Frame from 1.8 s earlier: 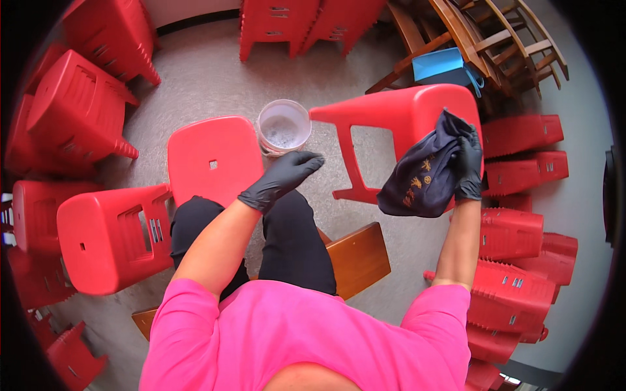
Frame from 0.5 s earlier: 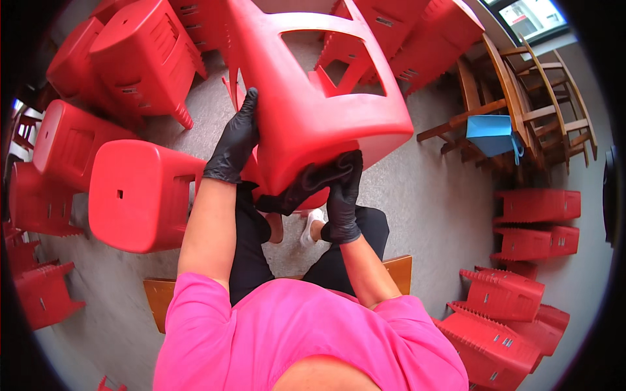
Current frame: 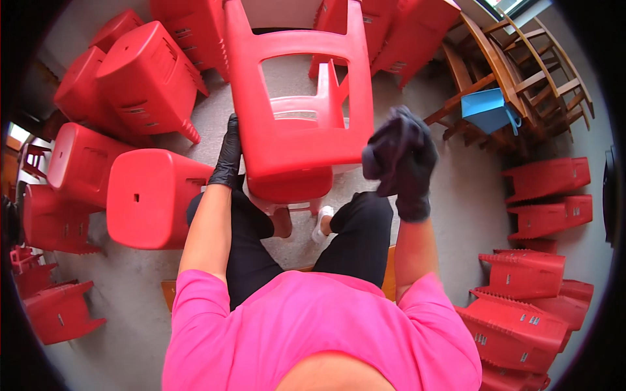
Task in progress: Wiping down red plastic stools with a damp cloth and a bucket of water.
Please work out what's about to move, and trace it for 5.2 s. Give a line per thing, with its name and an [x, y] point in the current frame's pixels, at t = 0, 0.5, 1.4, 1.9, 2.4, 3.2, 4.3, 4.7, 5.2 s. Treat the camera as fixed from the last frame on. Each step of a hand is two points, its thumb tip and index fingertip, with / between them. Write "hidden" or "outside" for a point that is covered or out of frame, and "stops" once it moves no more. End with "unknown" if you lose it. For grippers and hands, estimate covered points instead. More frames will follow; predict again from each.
red plastic stool: [301, 103] [303, 90] [306, 98] [307, 105] [305, 110] [304, 111] [311, 112] stops
dark cleaning cloth: [391, 152] [346, 122] [331, 133] [320, 153] [349, 151] [328, 160] [325, 164] [317, 167] [369, 102]
left hand: [234, 113]/[251, 114] [283, 108]/[265, 78] [277, 108]/[242, 74] [267, 124]/[234, 84] [272, 89]/[238, 61] [277, 88]/[244, 61] [276, 90]/[243, 63] [269, 94]/[240, 63] [266, 94]/[237, 64]
right hand: [397, 134]/[400, 114] [332, 130]/[336, 111] [332, 135]/[329, 116] [326, 152]/[322, 137] [348, 150]/[350, 132] [328, 158]/[326, 143] [327, 172]/[319, 154] [316, 178]/[306, 165] [365, 96]/[365, 81]

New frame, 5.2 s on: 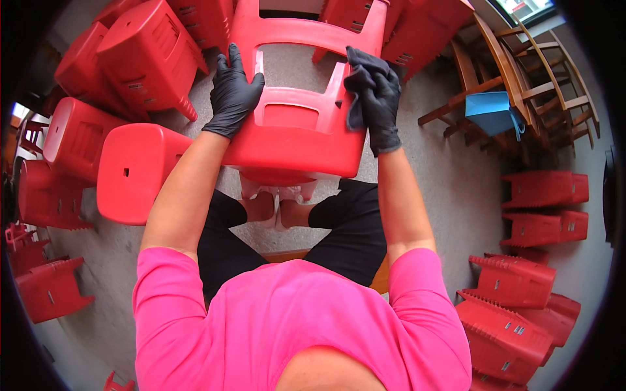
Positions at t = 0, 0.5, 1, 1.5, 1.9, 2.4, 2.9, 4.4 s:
dark cleaning cloth: [362, 86] [310, 144] [339, 148] [305, 140] [320, 141] [327, 145] [306, 137] [306, 138]
right hand: [358, 79]/[360, 64] [297, 157]/[296, 129] [341, 167]/[333, 141] [295, 158]/[284, 130] [316, 160]/[303, 145] [326, 167]/[317, 143] [269, 153]/[266, 130] [288, 146]/[272, 131]

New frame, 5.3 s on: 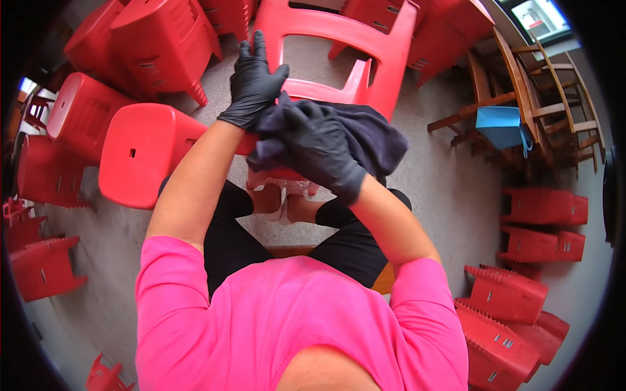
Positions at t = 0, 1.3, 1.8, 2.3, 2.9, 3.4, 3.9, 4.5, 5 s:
red plastic stool: [323, 86] [320, 89] [318, 89] [307, 93] [318, 87] [323, 76] [321, 75] [330, 102] [330, 99]
dark cleaning cloth: [333, 137] [366, 132] [367, 102] [375, 88] [376, 94] [374, 83] [353, 143] [410, 106] [392, 108]
left hand: [286, 66]/[257, 30] [281, 64]/[256, 29] [277, 70]/[260, 28] [270, 56]/[266, 19] [335, 120]/[323, 92] [341, 120]/[329, 77] [352, 106]/[331, 78] [338, 139]/[320, 122] [331, 130]/[312, 117]
right hand: [290, 149]/[277, 119] [381, 119]/[389, 96] [376, 92]/[380, 68] [362, 84]/[376, 65] [353, 91]/[367, 65] [361, 87]/[373, 68] [373, 131]/[373, 114] [414, 93]/[423, 81] [370, 112]/[379, 94]

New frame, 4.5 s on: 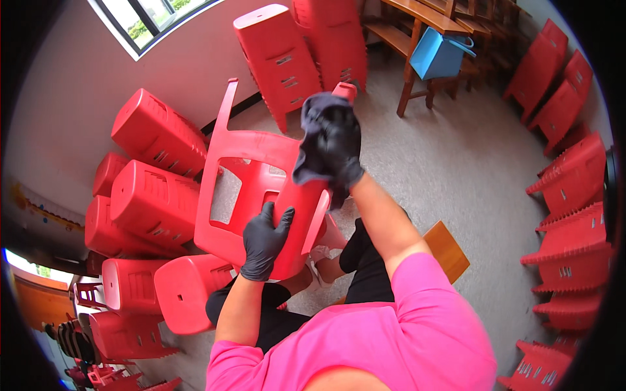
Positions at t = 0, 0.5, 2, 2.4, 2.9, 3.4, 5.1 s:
red plastic stool: [266, 191] [265, 189] [261, 187] [258, 185] [250, 192] [256, 191] [238, 198]
dark cleaning cloth: [323, 139] [305, 158] [300, 168] [314, 129] [283, 145] [272, 147] [378, 138]
left hand: [290, 211]/[273, 207] [281, 209]/[266, 208] [281, 206]/[265, 204] [291, 204]/[271, 198] [301, 204]/[285, 203] [285, 207]/[271, 204] [242, 185]/[235, 200]
right hand: [315, 128]/[314, 112] [293, 175]/[287, 158] [292, 179]/[296, 151] [304, 137]/[307, 112] [253, 161]/[244, 144] [282, 156]/[261, 136] [368, 133]/[366, 128]

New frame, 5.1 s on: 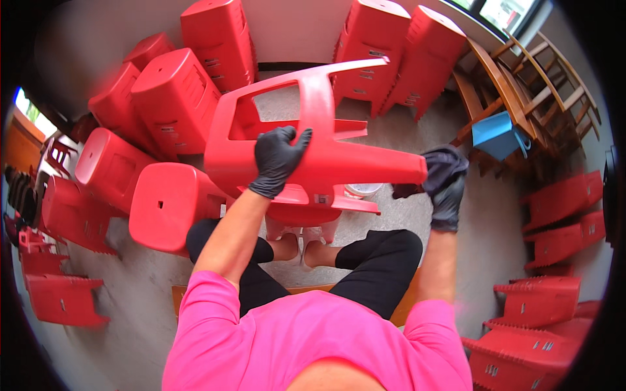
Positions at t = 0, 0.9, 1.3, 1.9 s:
red plastic stool: [293, 142] [321, 138] [328, 140] [326, 145]
dark cleaning cloth: [437, 171] [373, 140] [351, 174] [372, 141]
left hand: [308, 132]/[289, 142] [327, 159]/[313, 165] [317, 147]/[302, 159] [306, 139]/[295, 151]
right hand: [433, 162]/[432, 157] [382, 140]/[376, 134] [381, 167]/[372, 170] [361, 141]/[351, 137]

